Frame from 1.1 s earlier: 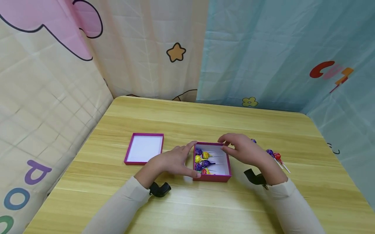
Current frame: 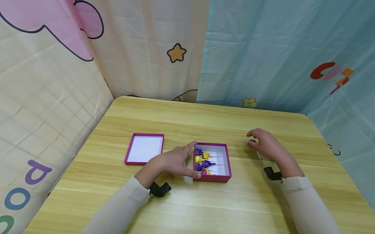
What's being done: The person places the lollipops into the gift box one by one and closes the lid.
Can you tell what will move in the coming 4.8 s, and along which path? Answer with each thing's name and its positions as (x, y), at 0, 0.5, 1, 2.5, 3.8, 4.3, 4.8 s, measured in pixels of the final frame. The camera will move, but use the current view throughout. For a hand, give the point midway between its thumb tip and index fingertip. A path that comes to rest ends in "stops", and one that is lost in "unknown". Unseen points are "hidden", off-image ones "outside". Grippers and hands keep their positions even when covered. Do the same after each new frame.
purple lollipop: (254, 144) (253, 143) (252, 143) (240, 146) (212, 150) (206, 154) (203, 156)
right hand: (246, 141) (250, 143) (249, 144) (237, 147) (208, 153) (203, 158) (201, 158)

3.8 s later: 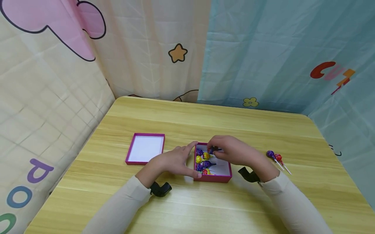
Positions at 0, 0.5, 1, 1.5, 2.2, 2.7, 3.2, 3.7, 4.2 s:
purple lollipop: (212, 151) (206, 154) stops
right hand: (208, 153) (203, 158) (201, 158) (201, 157) (200, 156) (213, 152) (238, 147) (257, 148) (266, 150)

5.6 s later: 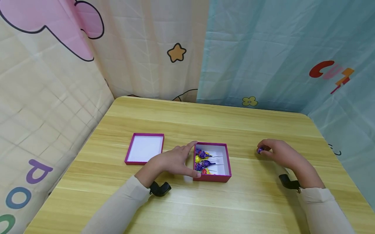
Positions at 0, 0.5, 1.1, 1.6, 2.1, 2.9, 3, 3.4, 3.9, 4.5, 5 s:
purple lollipop: (261, 151) (253, 150) (241, 149) (228, 150) (215, 153) (205, 161) stops
right hand: (258, 152) (250, 152) (239, 152) (226, 153) (213, 156) (203, 164) (202, 164) (201, 165) (200, 165) (208, 158) (240, 144)

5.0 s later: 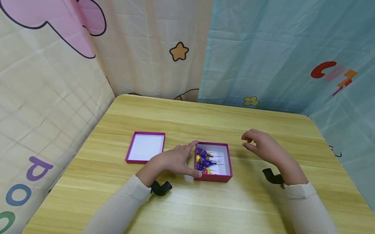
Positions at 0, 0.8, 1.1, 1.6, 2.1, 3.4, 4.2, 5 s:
red lollipop: (280, 159) (280, 159) (280, 159) (277, 156) (271, 154) (233, 153) (207, 160) (204, 168)
right hand: (242, 145) (272, 151) (276, 154) (275, 158) (268, 156) (230, 156) (206, 163) (202, 171)

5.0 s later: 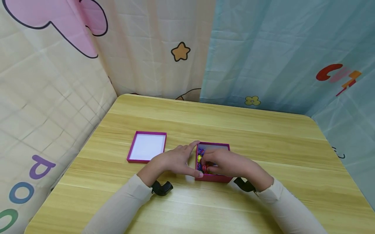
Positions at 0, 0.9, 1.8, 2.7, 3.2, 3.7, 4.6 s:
left hand: (200, 158) (200, 158) (200, 158) (200, 157) (195, 154) (157, 145) (131, 144)
right hand: (203, 171) (203, 169) (207, 163) (235, 151) (233, 152) (201, 157) (157, 161)

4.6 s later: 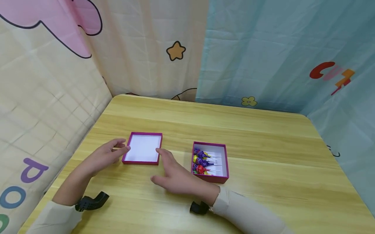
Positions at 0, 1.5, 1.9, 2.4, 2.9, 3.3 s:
magenta gift box lid: (143, 148) (155, 137) (172, 128) (204, 128) (218, 135) (214, 145)
left hand: (126, 145) (134, 133) (155, 127) (185, 128) (200, 135) (200, 151)
right hand: (152, 162) (165, 148) (185, 138) (218, 135) (231, 137) (227, 154)

